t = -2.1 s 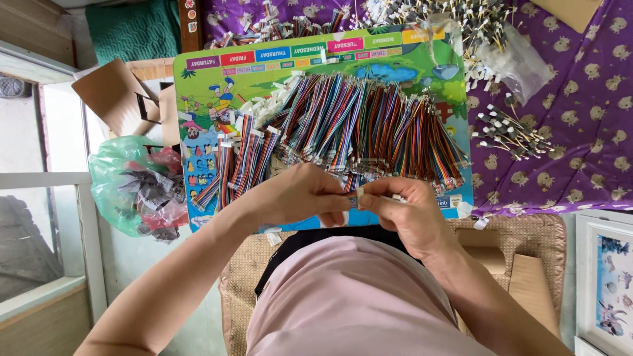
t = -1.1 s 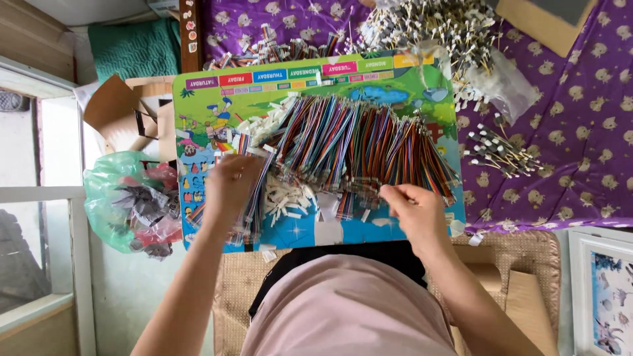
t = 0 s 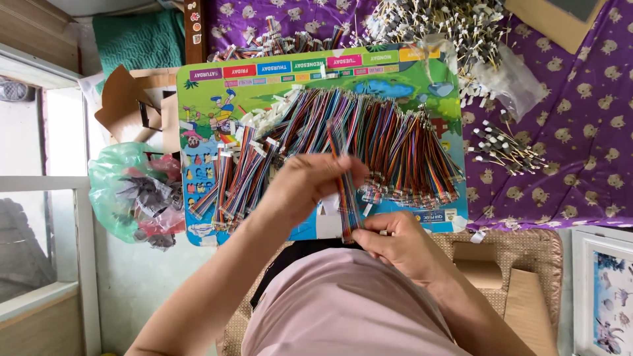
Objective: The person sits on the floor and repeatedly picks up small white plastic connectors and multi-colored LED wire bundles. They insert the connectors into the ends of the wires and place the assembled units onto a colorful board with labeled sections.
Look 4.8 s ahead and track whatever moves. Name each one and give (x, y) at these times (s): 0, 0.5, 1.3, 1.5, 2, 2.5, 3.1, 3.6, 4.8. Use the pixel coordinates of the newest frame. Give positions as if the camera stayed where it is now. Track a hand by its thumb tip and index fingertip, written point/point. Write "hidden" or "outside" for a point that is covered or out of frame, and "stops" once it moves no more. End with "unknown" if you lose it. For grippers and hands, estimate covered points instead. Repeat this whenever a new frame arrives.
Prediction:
multi-colored wire bundle: (343, 188) (339, 225) (330, 232) (330, 233) (328, 233) (319, 234) (323, 238) (317, 225) (308, 234)
handful of white plastic connectors: hidden hidden (398, 225) (397, 223) (393, 218) (392, 217) (396, 233) (390, 213) (402, 230)
left hand: (349, 160)/(358, 167) (378, 205)/(374, 212) (367, 207)/(361, 216) (369, 210)/(365, 222) (362, 208)/(358, 215) (360, 211)/(356, 215) (363, 214)/(357, 221) (354, 193)/(354, 201) (352, 232)/(353, 233)
right hand: (355, 239)/(352, 245) (383, 171)/(370, 179) (375, 173)/(376, 209) (365, 168)/(374, 205) (372, 174)/(377, 208) (371, 173)/(361, 202) (374, 187)/(365, 206) (392, 179)/(354, 172) (371, 215)/(360, 210)

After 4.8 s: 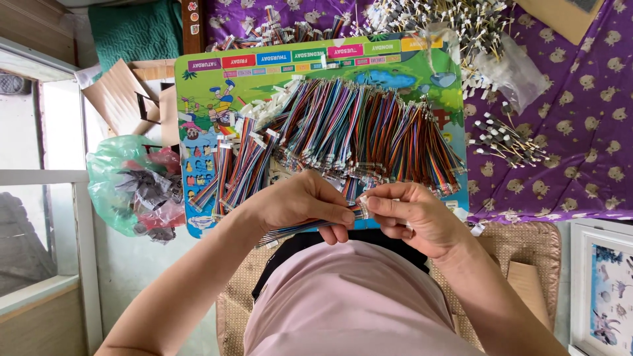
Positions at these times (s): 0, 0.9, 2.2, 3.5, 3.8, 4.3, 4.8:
multi-colored wire bundle: (309, 223) (303, 219) (303, 227) (305, 221) (302, 225) (318, 210) (316, 211)
handful of white plastic connectors: (404, 220) (397, 203) (397, 210) (390, 208) (390, 210) (390, 199) (385, 203)
small white plastic connector: (363, 201) (362, 207) (363, 219) (358, 208) (356, 209) (356, 196) (353, 197)
left hand: (353, 221)/(354, 222) (350, 220)/(355, 218) (352, 230)/(356, 229) (349, 212)/(352, 224) (341, 213)/(346, 228) (346, 201)/(345, 219) (346, 203)/(335, 215)
right hand: (372, 205)/(361, 199) (369, 211)/(361, 203) (365, 222)/(362, 215) (359, 211)/(358, 205) (353, 211)/(353, 208) (357, 202)/(358, 196) (355, 201)/(355, 193)

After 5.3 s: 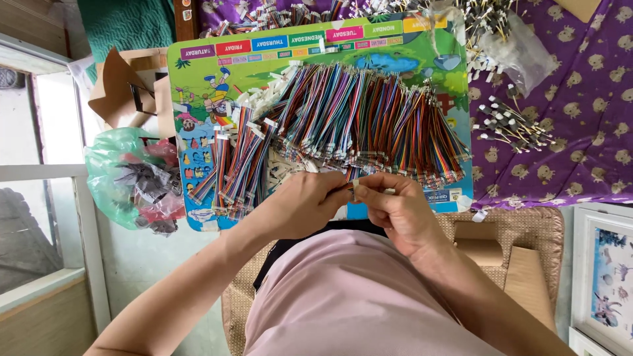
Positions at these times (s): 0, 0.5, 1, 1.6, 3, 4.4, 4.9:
multi-colored wire bundle: (321, 201) (315, 213) (308, 219) (304, 218) (252, 164) stops
multi-colored wire bundle: hidden hidden hidden hidden (377, 132) (339, 169) (350, 214)
left hand: (350, 191)/(335, 203) (341, 189)/(344, 195) (342, 190)/(343, 198) (341, 189)/(332, 200) (372, 150)/(360, 143) (331, 119)/(345, 117) (378, 192)/(381, 181)
right hand: (358, 191)/(356, 185) (365, 193)/(361, 187) (365, 195)/(360, 188) (355, 198)/(355, 191) (387, 156)/(382, 153) (347, 225)/(361, 238) (375, 152)/(364, 154)

